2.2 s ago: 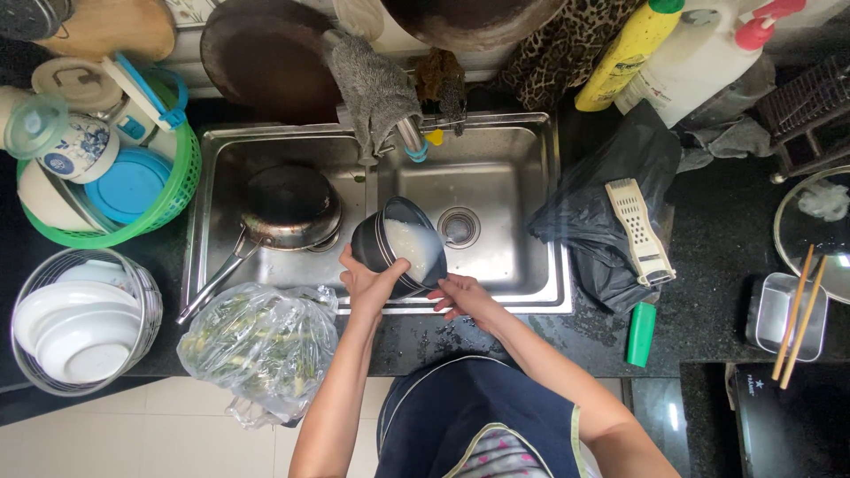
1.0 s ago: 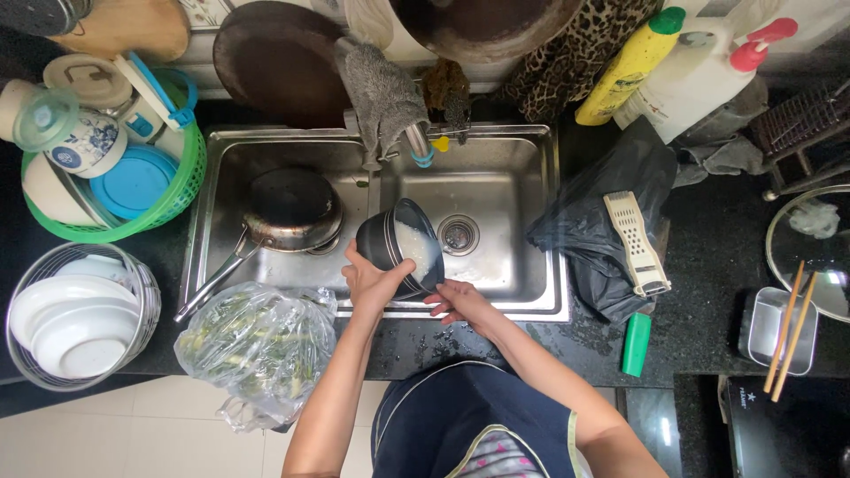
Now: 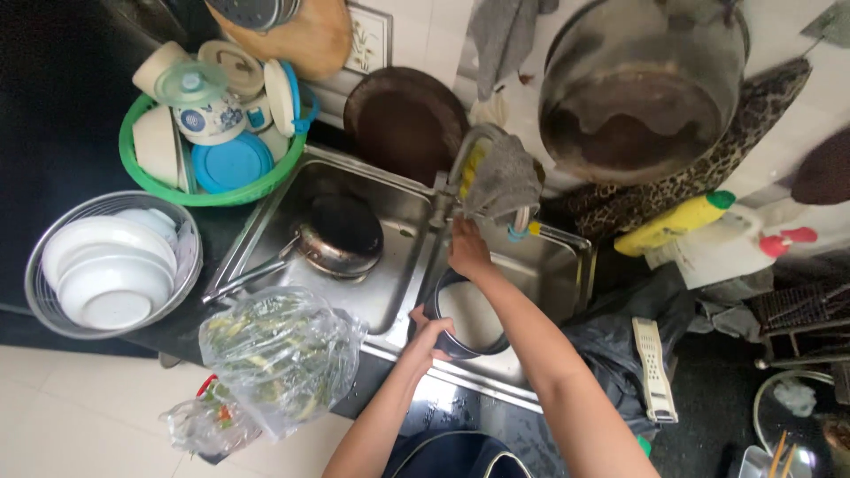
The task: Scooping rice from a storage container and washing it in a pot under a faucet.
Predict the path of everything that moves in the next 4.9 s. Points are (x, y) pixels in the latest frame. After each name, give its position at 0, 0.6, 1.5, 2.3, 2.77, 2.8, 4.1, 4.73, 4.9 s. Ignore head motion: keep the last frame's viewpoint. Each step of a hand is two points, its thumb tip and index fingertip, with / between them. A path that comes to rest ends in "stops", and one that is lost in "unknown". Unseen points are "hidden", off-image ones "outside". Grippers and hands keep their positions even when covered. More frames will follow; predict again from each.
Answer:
dark rice cooker pot with rice: (469, 315) (484, 288) (468, 284) (470, 299) (461, 298) (461, 299) (482, 348) (489, 352) (491, 354)
left hand: (451, 328)/(426, 304) (465, 302)/(446, 281) (457, 303)/(423, 275) (453, 308)/(437, 291) (446, 312)/(424, 293) (446, 312)/(422, 294) (441, 366)/(435, 325) (447, 372)/(445, 333) (447, 373)/(445, 335)
right hand: (451, 243)/(458, 216) (442, 243)/(449, 225) (490, 276)/(483, 271) (450, 253)/(444, 242) (444, 234)/(448, 221) (444, 235)/(448, 220) (491, 368)/(483, 359) (481, 332)/(481, 329) (476, 331)/(476, 320)

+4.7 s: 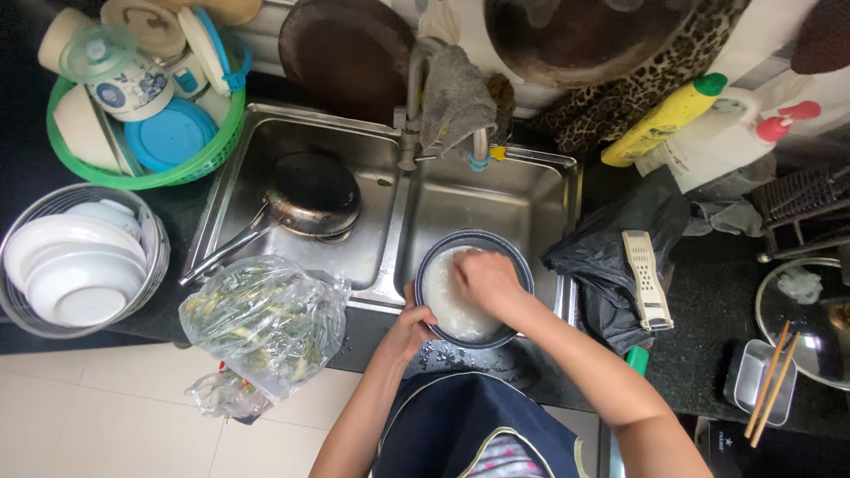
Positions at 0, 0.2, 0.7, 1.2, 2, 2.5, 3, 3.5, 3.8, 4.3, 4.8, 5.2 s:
dark rice cooker pot with rice: (473, 289) (475, 291) (471, 291) (477, 296) (476, 293) (466, 284) (467, 283) (463, 285) (462, 279) (466, 281) (456, 276) (443, 268)
left hand: (431, 315)/(427, 277) (431, 316)/(427, 279) (426, 317)/(421, 278) (433, 321)/(428, 283) (432, 317)/(424, 278) (425, 309)/(416, 270) (420, 312)/(417, 274) (418, 315)/(411, 274) (418, 311)/(410, 270) (421, 312)/(412, 268) (423, 304)/(403, 267) (421, 290)/(387, 263)
right hand: (459, 271)/(460, 268) (455, 271)/(454, 259) (469, 297)/(448, 273) (449, 255)/(449, 255) (471, 263)/(470, 258) (492, 304)/(479, 294) (457, 285)/(434, 267) (468, 298)/(444, 273) (462, 322)/(435, 296) (470, 315)/(461, 312) (502, 277)/(497, 268) (499, 292)/(493, 287)

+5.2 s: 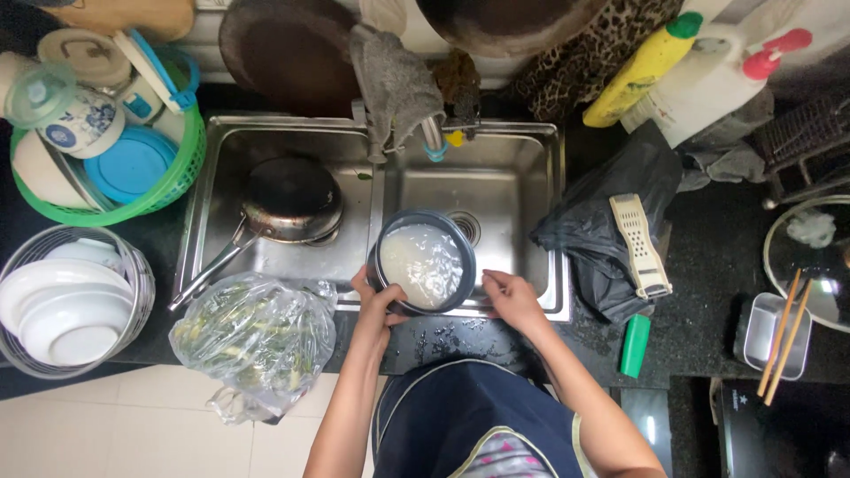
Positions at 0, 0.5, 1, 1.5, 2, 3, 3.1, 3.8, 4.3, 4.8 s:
dark rice cooker pot with rice: (422, 263) (414, 259) (411, 258) (408, 259) (405, 257) (403, 253) stops
left hand: (400, 290)/(366, 264) (404, 283)/(358, 261) (407, 279)/(354, 261) (408, 277)/(351, 261) (408, 275)/(348, 260) (411, 273)/(348, 250) (411, 273)/(349, 249) (414, 273)/(350, 245) stops
right hand: (485, 279)/(480, 273) (450, 295)/(443, 289) (448, 291)/(440, 286) (447, 292)/(437, 288) (444, 292)/(434, 290) (440, 289)/(437, 290) (440, 289)/(436, 290) (439, 290)/(440, 294) stops

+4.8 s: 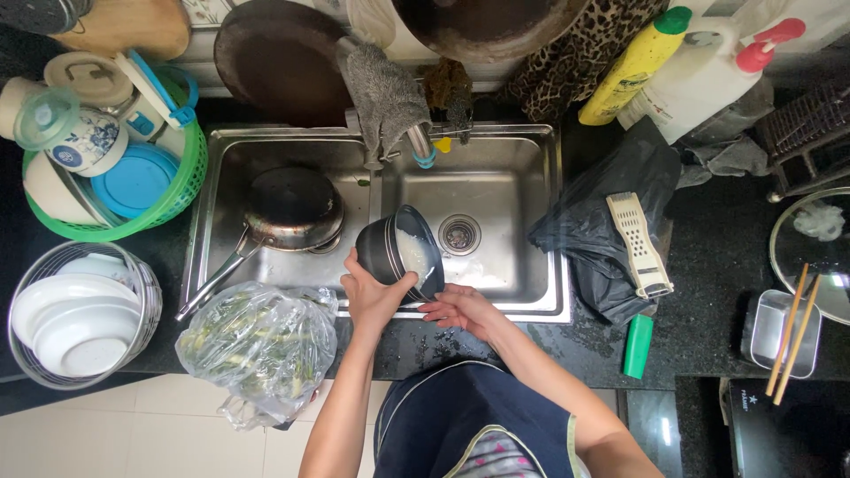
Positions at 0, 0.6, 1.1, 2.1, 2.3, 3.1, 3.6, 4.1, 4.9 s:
dark rice cooker pot with rice: (400, 254) (400, 254) (400, 254) (408, 252) (411, 249) (416, 234) stops
left hand: (413, 277)/(349, 249) (416, 278)/(350, 248) (417, 279)/(350, 247) (390, 281)/(366, 266) (399, 278)/(374, 255) (404, 260)/(381, 238) stops
right hand: (437, 294)/(442, 296) (436, 294)/(442, 298) (436, 294)/(437, 297) (454, 270)/(456, 260) (434, 232)/(432, 224) (391, 174)/(399, 167) (388, 175)/(395, 169) (395, 177)/(398, 164) (401, 174)/(402, 162)

